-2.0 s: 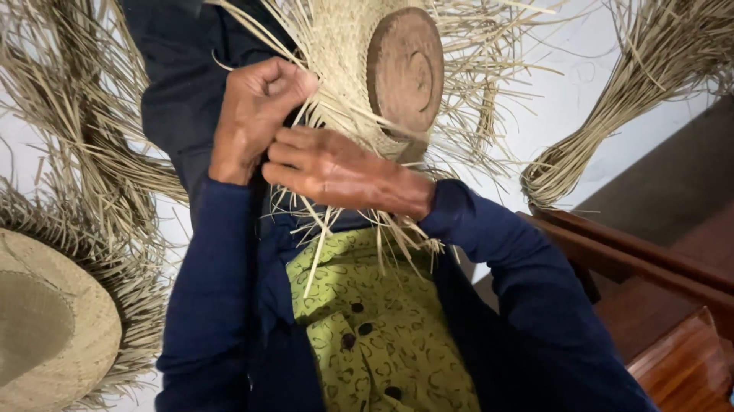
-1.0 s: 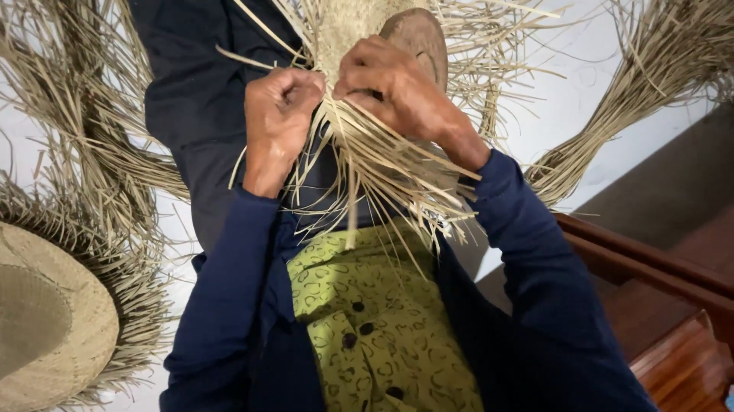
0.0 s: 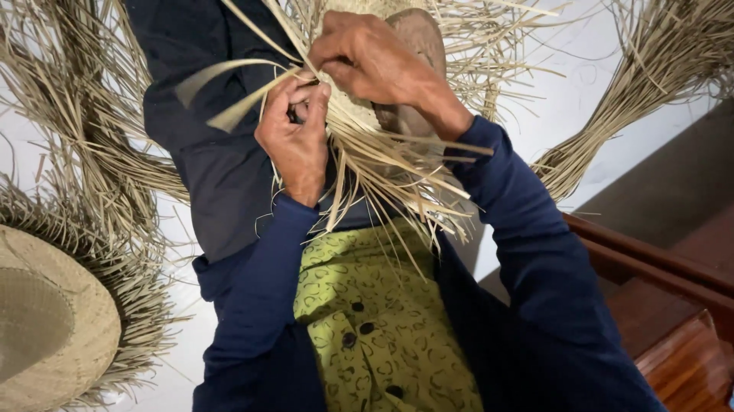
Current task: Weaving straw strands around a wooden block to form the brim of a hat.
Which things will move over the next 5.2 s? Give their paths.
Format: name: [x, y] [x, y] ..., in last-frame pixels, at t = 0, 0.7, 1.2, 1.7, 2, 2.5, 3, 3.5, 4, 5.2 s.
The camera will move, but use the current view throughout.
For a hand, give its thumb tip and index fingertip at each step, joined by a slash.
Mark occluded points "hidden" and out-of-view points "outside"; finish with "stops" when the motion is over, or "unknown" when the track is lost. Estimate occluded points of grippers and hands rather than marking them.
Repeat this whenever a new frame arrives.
left hand: [326, 91]/[310, 81] [320, 82]/[315, 78] [317, 85]/[320, 84] [317, 87]/[314, 89] [306, 88]/[310, 87] [312, 88]/[314, 79] [316, 88]/[313, 70] [312, 90]/[318, 92] [317, 93]/[326, 96] [286, 87]/[288, 86]
right hand: [330, 67]/[319, 69] [340, 60]/[327, 51] [339, 43]/[326, 48] [285, 198]/[248, 199] [322, 80]/[316, 63] [334, 72]/[337, 72] [351, 123]/[351, 122] [351, 103]/[335, 68] [362, 131]/[340, 124] [356, 149]/[333, 135]

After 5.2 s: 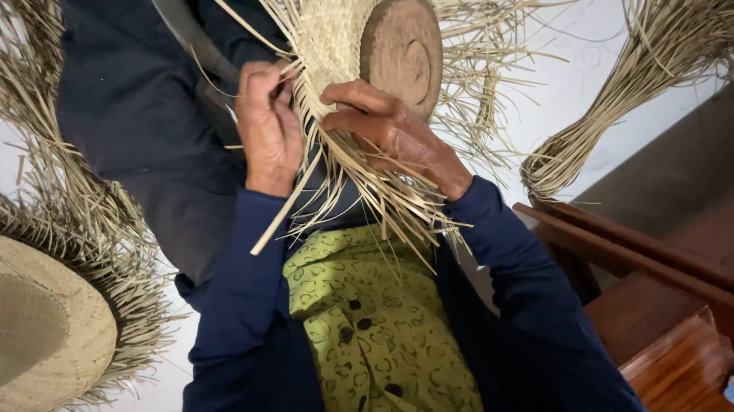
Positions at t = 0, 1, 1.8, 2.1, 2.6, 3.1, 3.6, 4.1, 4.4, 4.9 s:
partly woven straw hat on wooden block: [358, 62] [358, 68] [356, 78] [355, 80] [361, 83] [366, 83] [369, 86] [359, 81] stops
left hand: [274, 79]/[276, 79] [297, 77]/[312, 78] [293, 70]/[321, 89] [306, 77]/[321, 88] [317, 78]/[335, 72] [322, 95]/[337, 80] [285, 154]/[266, 136] [325, 140]/[330, 125] [325, 139]/[329, 129] [327, 138]/[325, 132]
right hand: [349, 144]/[324, 130] [365, 116]/[354, 86] [368, 73]/[372, 17] unknown

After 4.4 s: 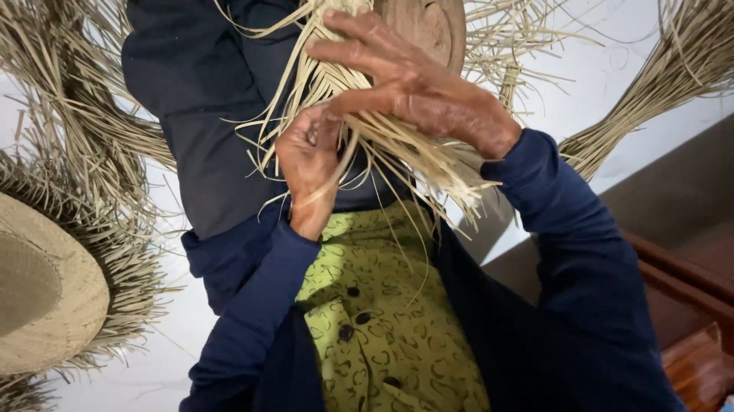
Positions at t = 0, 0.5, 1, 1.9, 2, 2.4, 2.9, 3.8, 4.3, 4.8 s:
partly woven straw hat on wooden block: [376, 55] [372, 56] [369, 56] [367, 54] [365, 56] [365, 56] [364, 47] [360, 47] [360, 51] [366, 49]
left hand: [336, 117]/[340, 107] [337, 117]/[336, 109] [330, 114]/[336, 105] [341, 115]/[330, 111] [331, 111]/[330, 107] [328, 119]/[330, 117] [327, 126]/[334, 109] [331, 115]/[333, 109] [333, 111]/[337, 105] [326, 115]/[317, 119]
right hand: [370, 115]/[339, 121] [355, 102]/[338, 107] unknown

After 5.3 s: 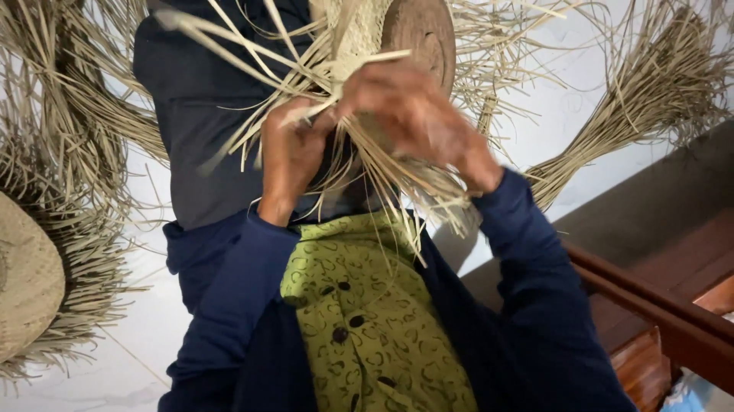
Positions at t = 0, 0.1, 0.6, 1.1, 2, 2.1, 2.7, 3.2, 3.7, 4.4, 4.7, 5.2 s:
left hand: [329, 120]/[329, 119] [333, 123]/[335, 115] [328, 132]/[335, 110] [334, 118]/[337, 110] [336, 112]/[337, 110] [339, 109]/[337, 118] [333, 114]/[331, 106] [330, 116]/[334, 106] [334, 116]/[337, 105] [341, 110]/[339, 109] [338, 108]/[341, 106] [342, 112]/[334, 114]
right hand: [420, 149]/[353, 87] [362, 112]/[340, 99] [352, 121]/[331, 107] [345, 114]/[338, 116] [357, 125]/[351, 121] [355, 124]/[342, 114] [338, 114]/[343, 121] [379, 93]/[360, 94] [345, 107]/[359, 113] [333, 96]/[340, 89] [359, 114]/[354, 115] [347, 110]/[335, 100]

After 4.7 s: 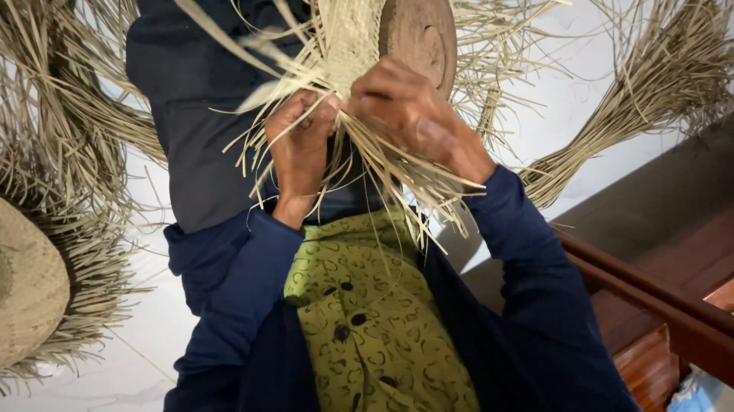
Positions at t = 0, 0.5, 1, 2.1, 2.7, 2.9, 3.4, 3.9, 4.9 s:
right hand: [356, 113]/[350, 114] [343, 109]/[330, 99] [305, 189]/[299, 187] [305, 77]/[312, 82] [355, 115]/[355, 113] [379, 116]/[371, 132] [340, 101]/[331, 90] [311, 175]/[304, 175] [351, 103]/[342, 110]

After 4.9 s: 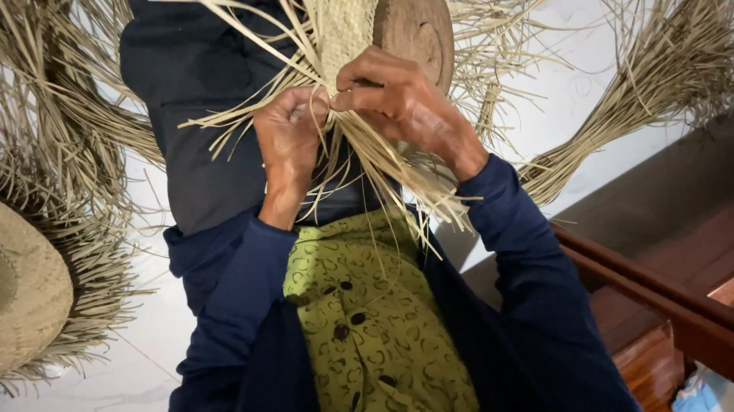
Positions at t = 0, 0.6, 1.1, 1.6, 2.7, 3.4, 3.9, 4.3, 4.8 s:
partly woven straw hat on wooden block: [369, 57] [371, 58] [369, 56] [369, 58] [369, 38] [372, 38] [368, 34] [373, 29] [379, 45]
left hand: [325, 99]/[327, 98] [329, 106]/[331, 100] [327, 101]/[327, 97] [319, 98]/[319, 95] [321, 98]/[322, 87] [331, 87]/[328, 98] [330, 90]/[317, 91] [335, 88]/[327, 79] [323, 93]/[321, 88]
right hand: [347, 103]/[338, 110] [333, 101]/[337, 103] [335, 98]/[322, 82] [322, 98]/[330, 108] [341, 125]/[343, 108] [330, 95]/[333, 88] [345, 89]/[325, 85] [336, 94]/[330, 83] [338, 173]/[311, 161]

